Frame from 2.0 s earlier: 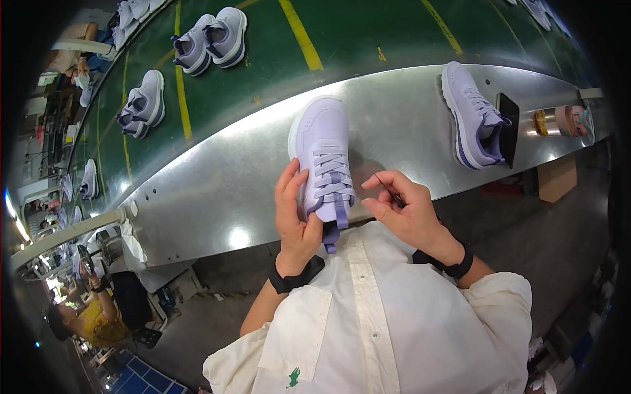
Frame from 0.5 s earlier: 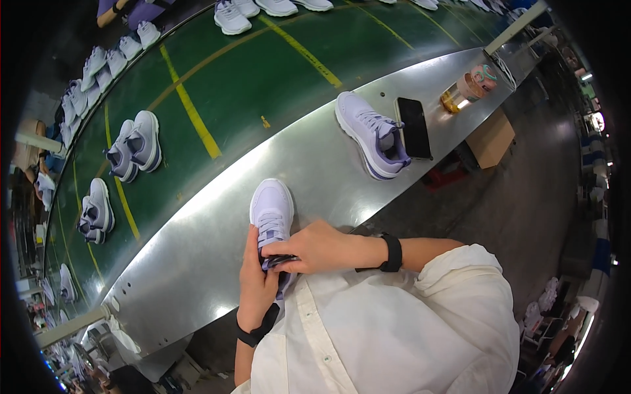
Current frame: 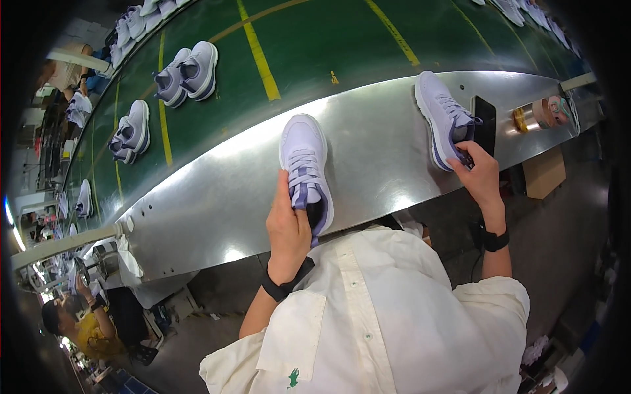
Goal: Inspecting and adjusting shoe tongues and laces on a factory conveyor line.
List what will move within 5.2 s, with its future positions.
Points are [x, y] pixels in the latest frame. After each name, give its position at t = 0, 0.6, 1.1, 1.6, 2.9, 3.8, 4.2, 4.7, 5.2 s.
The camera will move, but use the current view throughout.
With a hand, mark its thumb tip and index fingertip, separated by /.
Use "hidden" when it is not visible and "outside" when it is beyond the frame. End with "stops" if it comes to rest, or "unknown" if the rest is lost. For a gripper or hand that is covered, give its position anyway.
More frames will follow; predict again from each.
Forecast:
lavender sneaker: [305, 172] [299, 175] [315, 145] stops
lavender sneaker: [444, 120] [348, 155] [354, 153] [356, 151] [366, 147] [355, 152] [359, 150] [357, 149] [340, 159]
black and red thread snips: [465, 158] [376, 211] [404, 160] [393, 153] [397, 155] [395, 166] [397, 156] [397, 157] hidden
left hand: [296, 206]/[283, 173] [291, 203]/[303, 184] [325, 192]/[341, 165] [354, 167]/[360, 152] [376, 159]/[368, 150] [359, 189]/[367, 174] [358, 183]/[368, 157] [352, 188]/[368, 160] [326, 189]/[346, 168]
right hand: [448, 162]/[454, 144] [362, 211]/[361, 204] [381, 172]/[386, 155] [375, 164]/[379, 153] [381, 156]/[389, 139] [375, 179]/[379, 167] [381, 163]/[387, 151] [380, 161]/[387, 151] [345, 165]/[343, 152]

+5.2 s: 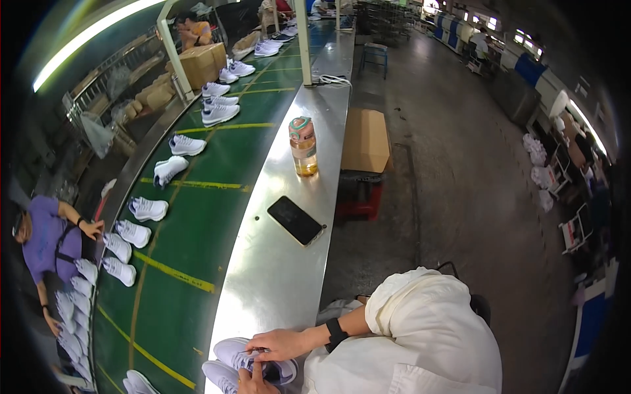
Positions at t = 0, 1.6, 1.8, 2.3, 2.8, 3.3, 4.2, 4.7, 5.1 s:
lavender sneaker: [223, 378] [223, 378] [223, 378] outside outside [238, 386] [151, 372] stops
lavender sneaker: [251, 359] [273, 348] [276, 347] [278, 342] [260, 352] [255, 349] [149, 348] stops
left hand: [264, 380]/[258, 360] [269, 387]/[252, 387] [269, 393]/[251, 392] outside [303, 388]/[278, 386] [287, 384]/[268, 389] [223, 377]/[203, 372] [281, 365]/[268, 361] [281, 362]/[268, 358]
right hand: [257, 359]/[250, 352] [280, 312]/[264, 304] [270, 342]/[252, 337] [273, 380]/[253, 384] [265, 378]/[250, 382] [267, 376]/[247, 376] [287, 321]/[278, 316] [287, 317]/[279, 311] [288, 316]/[280, 309]

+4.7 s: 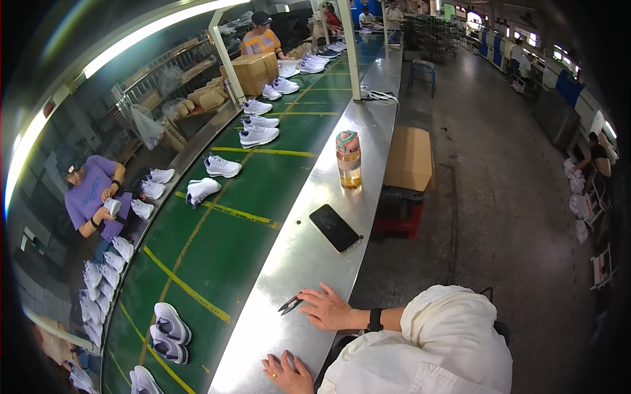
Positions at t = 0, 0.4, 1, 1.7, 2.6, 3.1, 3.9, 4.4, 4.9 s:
left hand: [295, 361]/[284, 355] [296, 358]/[284, 352] [301, 354]/[288, 347] [305, 348]/[292, 342] [300, 354]/[287, 347] [302, 355]/[289, 348] [304, 351]/[291, 345] [296, 356]/[286, 350] [204, 305]/[194, 294]
right hand: [310, 317]/[304, 310] [312, 316]/[305, 309] [318, 310]/[310, 305] [321, 301]/[312, 295] [333, 249]/[330, 233] [340, 234]/[339, 211] [333, 234]/[344, 212] [340, 230]/[342, 215] [343, 284]/[340, 285]

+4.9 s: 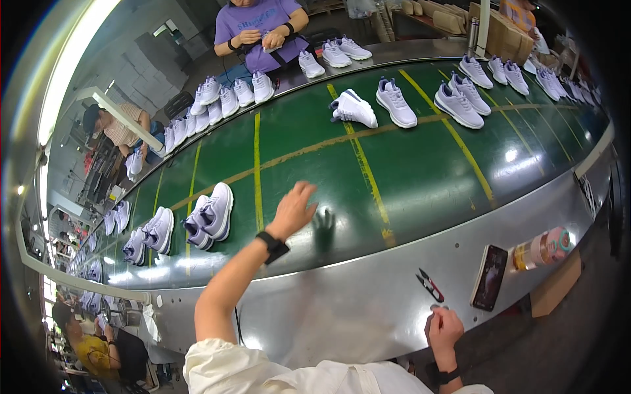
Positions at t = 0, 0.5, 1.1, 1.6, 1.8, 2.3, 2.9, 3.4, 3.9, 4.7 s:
lavender sneaker: [354, 108] [349, 111] [390, 117] [395, 122] [394, 126] [394, 217] [376, 309] [366, 321] [362, 330] [347, 326]
lavender sneaker: [396, 103] [396, 103] [396, 103] [383, 110] [385, 118] [365, 271] [311, 364] [263, 374] [254, 388] [320, 320]
left hand: [316, 206]/[316, 188] [346, 104]/[326, 102] [412, 101]/[403, 80] [415, 105]/[397, 95] [422, 116]/[405, 104] [377, 256]/[391, 248] [361, 340]/[371, 320] [339, 322]/[333, 301] [347, 323]/[348, 309] [315, 340]/[314, 334]
right hand: [439, 313]/[437, 310] [439, 329]/[437, 327] [445, 343]/[443, 340] [448, 337]/[446, 333] [446, 332]/[445, 327] [444, 309]/[442, 308] [434, 296]/[437, 276] [394, 325]/[392, 295] [386, 322]/[367, 309] [364, 342]/[364, 311]

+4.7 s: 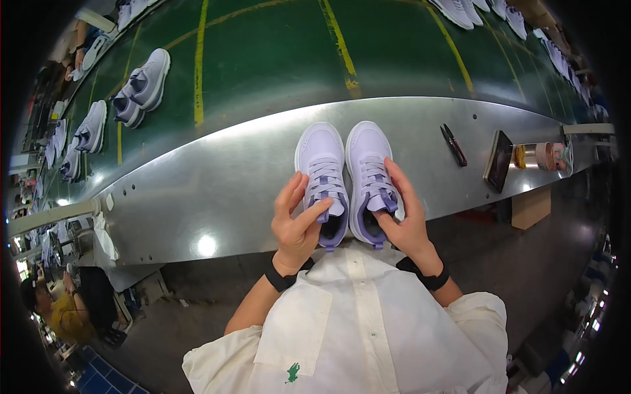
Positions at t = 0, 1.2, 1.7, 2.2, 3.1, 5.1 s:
lavender sneaker: [371, 180] [386, 171] stops
lavender sneaker: [322, 180] [327, 184] [333, 196] [349, 216] [315, 210] [325, 187]
left hand: [318, 207]/[323, 194] [333, 218]/[312, 182] [342, 231]/[321, 196] [343, 246]/[341, 216] [314, 242]/[333, 218] [325, 208]/[322, 176]
right hand: [379, 209]/[387, 165] [365, 220]/[368, 202] [365, 238]/[365, 223] [379, 257]/[379, 237] [340, 247]/[333, 240] [343, 219]/[335, 213]

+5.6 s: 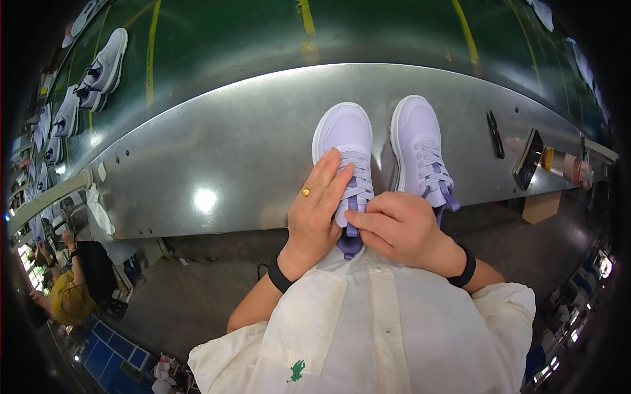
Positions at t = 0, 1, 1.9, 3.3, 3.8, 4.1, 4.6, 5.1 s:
lavender sneaker: [421, 158] [401, 171] [428, 180] [435, 173] [439, 184] [435, 191] [439, 165] [430, 182]
lavender sneaker: [345, 172] [344, 147] [364, 122] stops
left hand: [342, 196]/[337, 156] [350, 193]/[365, 141] [417, 211]/[428, 206] [408, 197]/[435, 182] [427, 234]/[438, 232] [424, 242]/[429, 239] [425, 194]/[441, 186] [433, 201]/[447, 196]
right hand: [362, 224]/[354, 219] [418, 209]/[425, 187] [447, 209]/[448, 190] [460, 201]/[465, 184] [453, 218]/[458, 203] [444, 230]/[449, 209] [492, 172]/[495, 157] [450, 140]/[451, 131]

